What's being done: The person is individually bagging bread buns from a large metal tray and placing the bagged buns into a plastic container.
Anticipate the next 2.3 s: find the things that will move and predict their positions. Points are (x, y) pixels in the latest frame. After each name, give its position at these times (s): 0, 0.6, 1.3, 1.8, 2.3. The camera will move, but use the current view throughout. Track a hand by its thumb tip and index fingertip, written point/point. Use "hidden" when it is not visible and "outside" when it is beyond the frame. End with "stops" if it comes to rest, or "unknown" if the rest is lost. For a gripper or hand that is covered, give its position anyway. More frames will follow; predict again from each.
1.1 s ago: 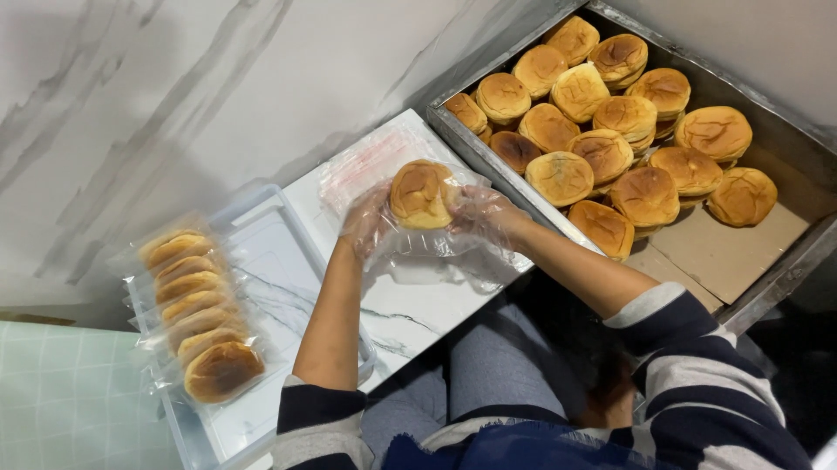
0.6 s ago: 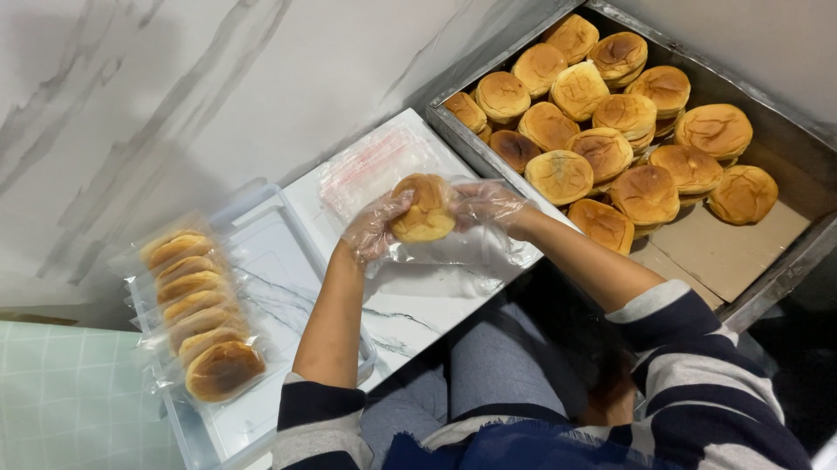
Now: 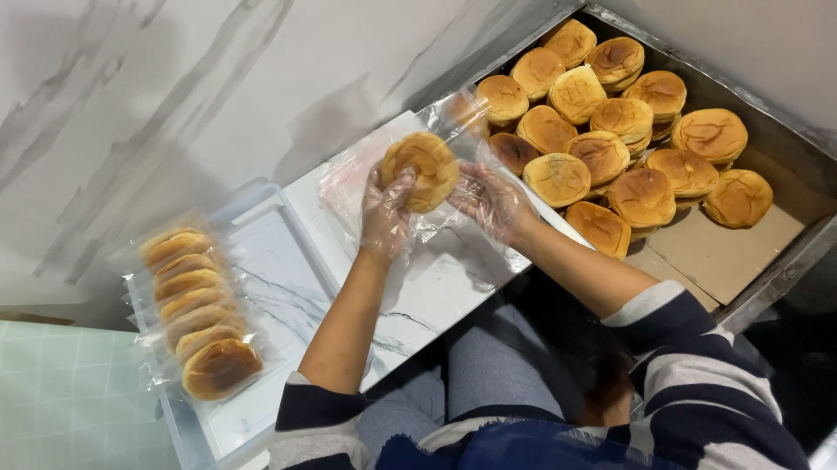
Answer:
round golden bread bun: (418, 172) (412, 202) (408, 195) (410, 195) (405, 202)
clear plastic bag: (421, 176) (408, 192) stops
left hand: (407, 170)/(388, 157) (395, 167)/(391, 163) (381, 165)/(384, 162) (384, 164)/(383, 158) (365, 164)/(367, 176)
right hand: (482, 162)/(457, 165) (468, 171)/(454, 172) (474, 173)/(487, 169) (470, 178)/(479, 171) (458, 187)/(457, 166)

